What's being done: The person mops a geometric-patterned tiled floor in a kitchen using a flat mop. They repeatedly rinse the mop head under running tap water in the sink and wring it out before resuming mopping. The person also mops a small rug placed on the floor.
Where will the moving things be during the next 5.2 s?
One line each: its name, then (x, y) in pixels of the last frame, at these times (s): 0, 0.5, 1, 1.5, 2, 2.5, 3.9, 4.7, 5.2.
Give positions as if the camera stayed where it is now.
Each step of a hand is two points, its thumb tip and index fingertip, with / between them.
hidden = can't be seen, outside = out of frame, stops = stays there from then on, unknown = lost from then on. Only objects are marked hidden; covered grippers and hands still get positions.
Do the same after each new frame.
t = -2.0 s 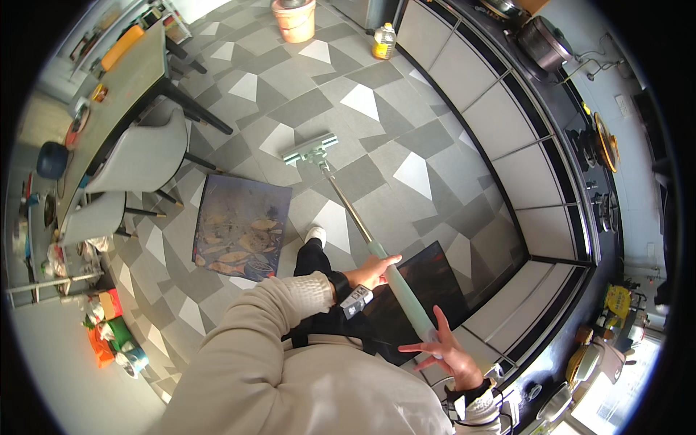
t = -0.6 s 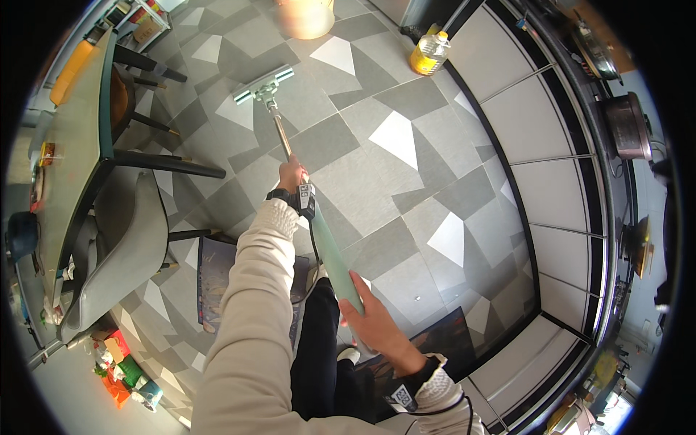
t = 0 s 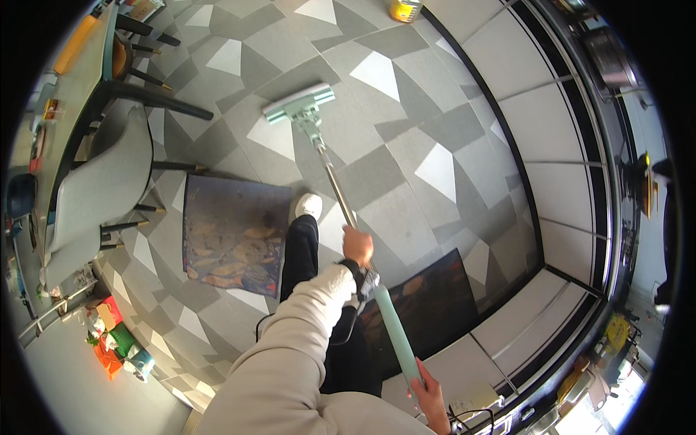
mint green flat mop: (348, 217) (379, 311) (351, 310) (317, 400) (290, 367) (246, 398) outside outside outside
left hand: (363, 233)/(352, 233) (392, 333)/(383, 333) (352, 271)/(342, 267) (320, 412)/(313, 408) (308, 331)/(300, 331) (250, 395)/(247, 391) (188, 410)/(198, 409) outside outside
right hand: (412, 381)/(416, 362) outside (364, 423)/(370, 409) outside outside outside outside outside outside

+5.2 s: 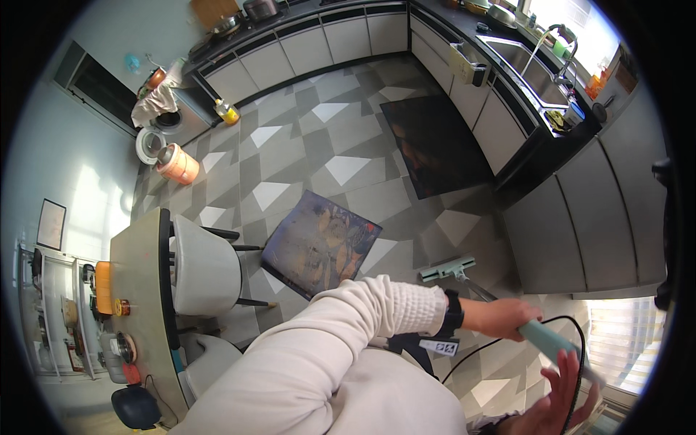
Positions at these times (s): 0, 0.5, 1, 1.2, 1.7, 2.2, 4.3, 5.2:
mint green flat mop: (511, 312) (498, 321) (493, 303) (487, 303) (472, 254) (401, 195) (463, 328) (423, 327)
small purple-gray patterned rug: (321, 245) (321, 245) (321, 245) (321, 245) (321, 245) (321, 245) (341, 282) (347, 291)
left hand: (517, 338)/(536, 323) (497, 337)/(511, 326) (500, 310)/(506, 303) (472, 288)/(475, 293) (458, 238)/(464, 247) (386, 186)/(387, 190) (463, 323)/(456, 325) (422, 317)/(424, 321)

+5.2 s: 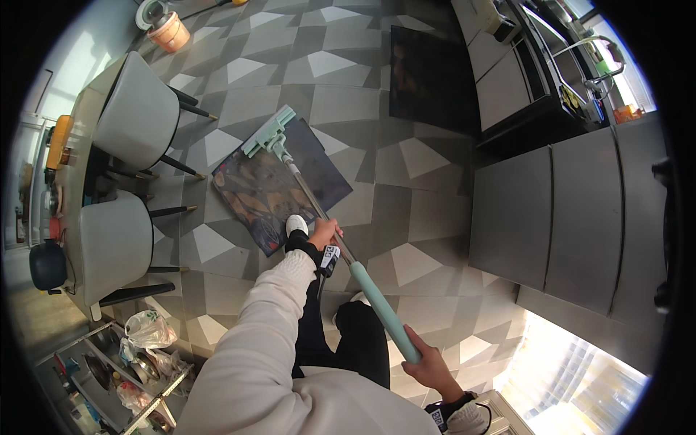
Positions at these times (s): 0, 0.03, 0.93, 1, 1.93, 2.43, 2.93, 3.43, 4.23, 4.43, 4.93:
mint green flat mop: (329, 226) (329, 226) (354, 270) (354, 270) (348, 258) (349, 275) (330, 275) (317, 270) (330, 263) (345, 279) (368, 302)
left hand: (339, 224)/(340, 229) (337, 221)/(338, 227) (378, 292)/(370, 291) (378, 293)/(372, 293) (366, 272)/(360, 274) (375, 307)/(366, 308) (349, 292)/(342, 294) (334, 284)/(330, 287) (341, 278)/(338, 282) (356, 293)/(353, 297) (380, 322)/(377, 325)
right hand: (411, 368)/(414, 330) (407, 364)/(411, 326) (439, 432)/(443, 406) (440, 434)/(444, 408) (420, 402)/(426, 376) (427, 432)/(433, 407) (391, 405)/(395, 391) (370, 397)/(374, 389) (376, 399)/(380, 388) (389, 409)/(393, 398) (407, 431)/(411, 421)

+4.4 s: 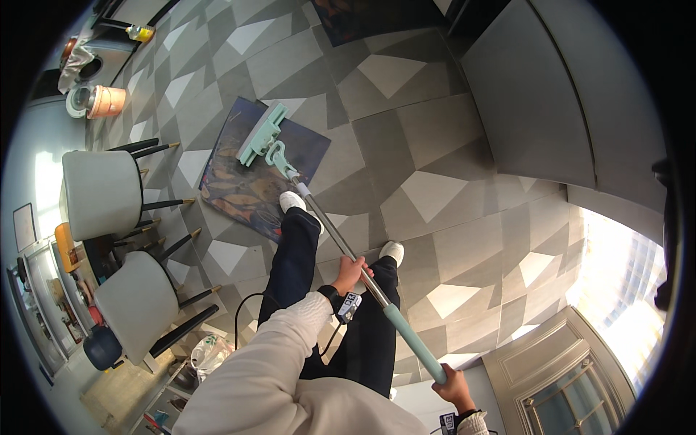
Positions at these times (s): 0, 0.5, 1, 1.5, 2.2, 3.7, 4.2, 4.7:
mint green flat mop: (343, 246) (380, 262) (422, 297) (397, 281) (396, 298) (389, 342) (361, 331) (351, 327)
left hand: (363, 256)/(362, 262) (405, 279)/(401, 284) (444, 313)/(442, 317) (410, 278)/(409, 284) (422, 303)/(420, 306) (408, 333)/(408, 337) (372, 310)/(373, 317) (355, 303)/(360, 311)
right hand: (436, 384)/(439, 368) (463, 402)/(467, 389) outside/(502, 424) (482, 417)/(488, 400) (496, 433)/(500, 414) outside/(471, 433) (446, 427)/(450, 411) (423, 417)/(431, 401)

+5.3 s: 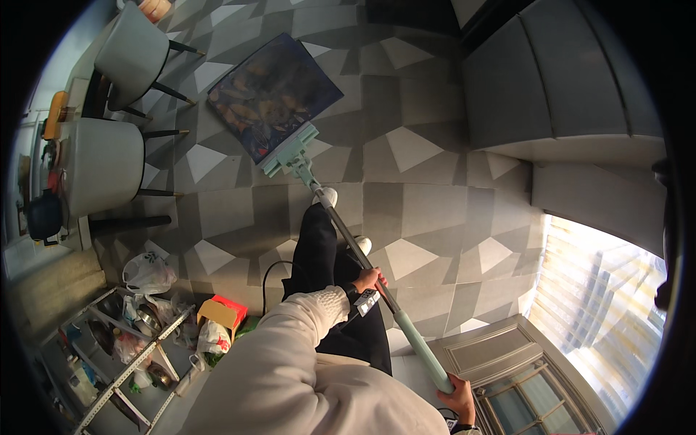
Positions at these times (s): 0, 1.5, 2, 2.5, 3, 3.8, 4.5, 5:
mint green flat mop: (357, 250) (343, 219) (372, 262) (347, 172) (343, 158) (379, 200) (407, 42) outside
left hand: (378, 266)/(378, 271) (347, 206)/(347, 217) (388, 270)/(384, 279) (355, 165)/(352, 176) (348, 163)/(350, 173) (396, 216)/(390, 222) (438, 66)/(434, 71) (514, 8)/(512, 7)
right hand: (437, 391)/(443, 374) (406, 343)/(415, 320) (434, 408)/(443, 390) (422, 307)/(431, 283) (419, 293)/(429, 266) (442, 366)/(456, 346) (464, 246)/(475, 245) (480, 147)/(487, 158)

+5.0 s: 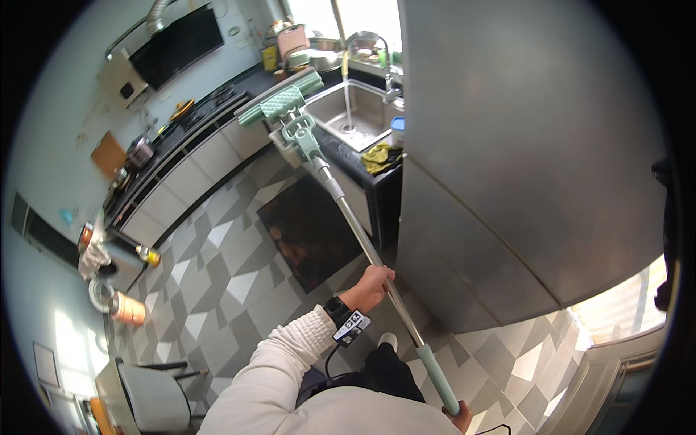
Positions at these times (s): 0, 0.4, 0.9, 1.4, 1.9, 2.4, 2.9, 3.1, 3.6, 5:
mint green flat mop: (367, 247) (376, 220) (361, 205) (359, 205) (358, 202) (351, 199) (349, 201) (353, 200) (365, 189) (372, 197)
left hand: (393, 272)/(390, 272) (390, 233)/(385, 235) (370, 225)/(367, 225) (369, 223)/(366, 225) (368, 220)/(364, 221) (360, 216)/(357, 216) (358, 223)/(355, 222) (362, 220)/(359, 219) (379, 205)/(375, 205) (388, 214)/(384, 217)
right hand: (443, 410)/(454, 404) (417, 405)/(425, 400) (353, 398)/(370, 398) (352, 396)/(368, 395) (355, 388)/(367, 388) (356, 378)/(374, 371) (359, 387)/(379, 379) (363, 390)/(387, 381) (383, 385)/(406, 367) (409, 393)/(430, 387)

